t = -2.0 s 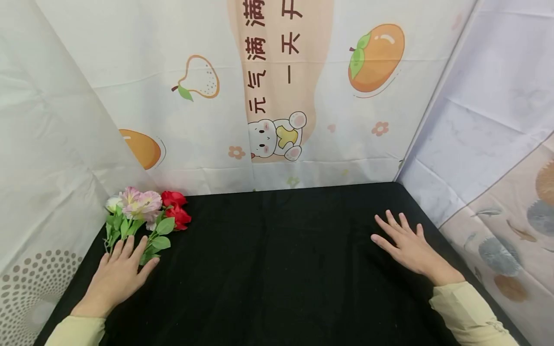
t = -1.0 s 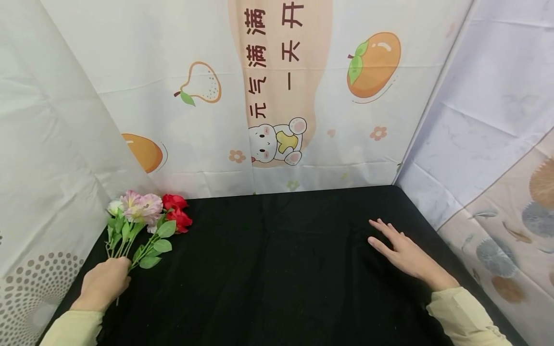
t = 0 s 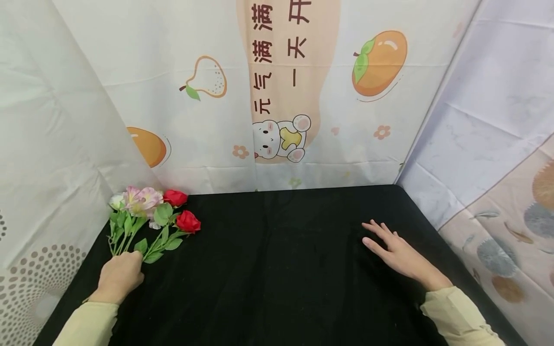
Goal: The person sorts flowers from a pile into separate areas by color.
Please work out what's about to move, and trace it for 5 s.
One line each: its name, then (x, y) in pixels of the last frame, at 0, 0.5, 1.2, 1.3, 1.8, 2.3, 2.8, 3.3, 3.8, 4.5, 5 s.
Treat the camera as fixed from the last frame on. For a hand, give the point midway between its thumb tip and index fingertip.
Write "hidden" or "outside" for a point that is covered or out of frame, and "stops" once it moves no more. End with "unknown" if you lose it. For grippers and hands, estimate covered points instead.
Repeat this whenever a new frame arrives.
red rose: (163, 218) (164, 218) (167, 222) (168, 221) (177, 218) (207, 206) (242, 203) (284, 204) (305, 207) (309, 199) (311, 198)
left hand: (135, 274) (135, 275) (142, 271) (145, 270) (164, 257) (199, 244) (241, 242) (283, 243) (301, 249) (304, 253) (309, 253)
right hand: (371, 234) (371, 235) (371, 233) (371, 233) (366, 233) (357, 234) (337, 233) (313, 221) (306, 215) stops

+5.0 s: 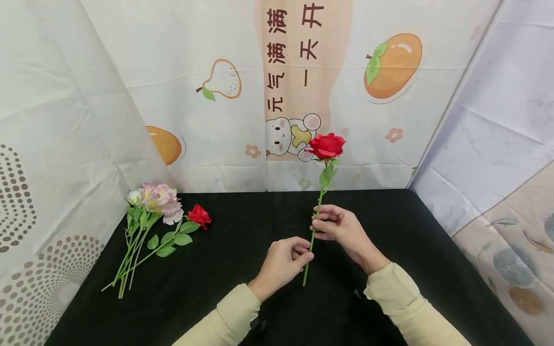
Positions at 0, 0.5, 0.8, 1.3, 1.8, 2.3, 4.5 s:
red rose: (320, 199) (330, 200) (339, 202) (366, 204) (386, 207) (399, 213) (396, 225)
left hand: (318, 254) (320, 258) (310, 259) (262, 248) (209, 235) (170, 231) unknown
right hand: (319, 217) (331, 216) (341, 218) (370, 219) (394, 215) (405, 219) (409, 237)

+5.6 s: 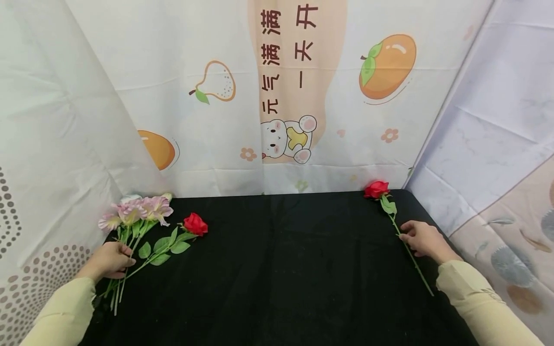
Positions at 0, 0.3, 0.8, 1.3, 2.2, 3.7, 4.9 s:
pink flower: (147, 219) (149, 219) (146, 214) (167, 208) (214, 204) (277, 203) (290, 209)
left hand: (133, 261) (132, 256) (139, 248) (157, 240) (213, 230) (285, 228) (292, 221)
right hand: (408, 235) (407, 234) (402, 232) (392, 231) (361, 237) (287, 263) (296, 257)

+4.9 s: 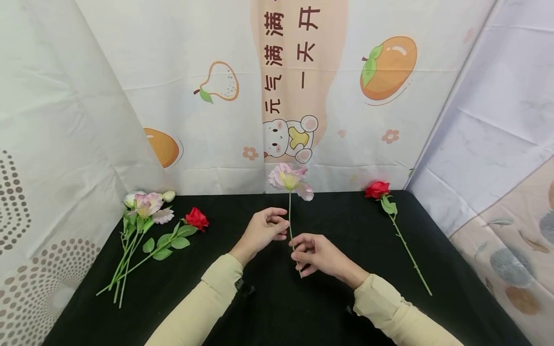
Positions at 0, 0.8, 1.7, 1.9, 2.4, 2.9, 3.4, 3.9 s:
pink flower: (290, 207) (318, 203) (343, 204) (343, 204) (342, 206) (342, 208) (346, 209) (344, 213)
left hand: (293, 219) (264, 225) (219, 226) (210, 226) (183, 232) (158, 237) (132, 241) (124, 245)
right hand: (296, 254) (324, 248) (350, 245) (351, 246) (352, 246) (354, 247) (359, 248) (358, 250)

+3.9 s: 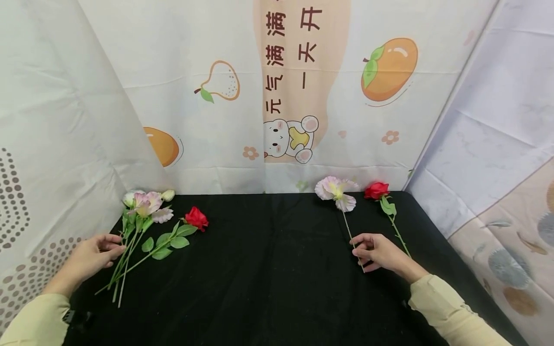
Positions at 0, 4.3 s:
left hand: (124, 244) (124, 266)

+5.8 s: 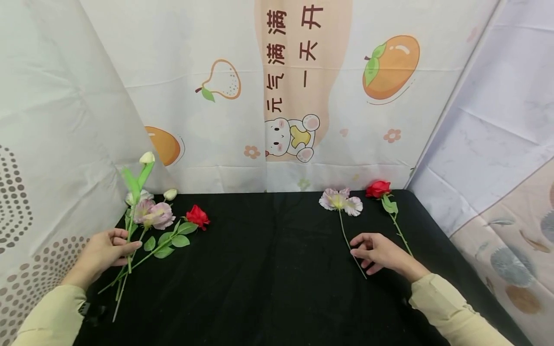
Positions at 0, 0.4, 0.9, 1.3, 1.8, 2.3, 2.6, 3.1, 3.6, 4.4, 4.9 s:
white tulip: (134, 204) (154, 196) (181, 196) (203, 195) (225, 193) (243, 193) (255, 196) (278, 208) (286, 212) (284, 216) (290, 214)
left hand: (137, 241) (159, 235) (186, 232) (205, 230) (228, 230) (246, 232) (257, 233) (279, 245) (288, 250) (294, 269) (302, 277)
right hand: (357, 251) (355, 251) (353, 253) (348, 252) (339, 256) (333, 253) (323, 239) (301, 221) (289, 217) (286, 222) (291, 225)

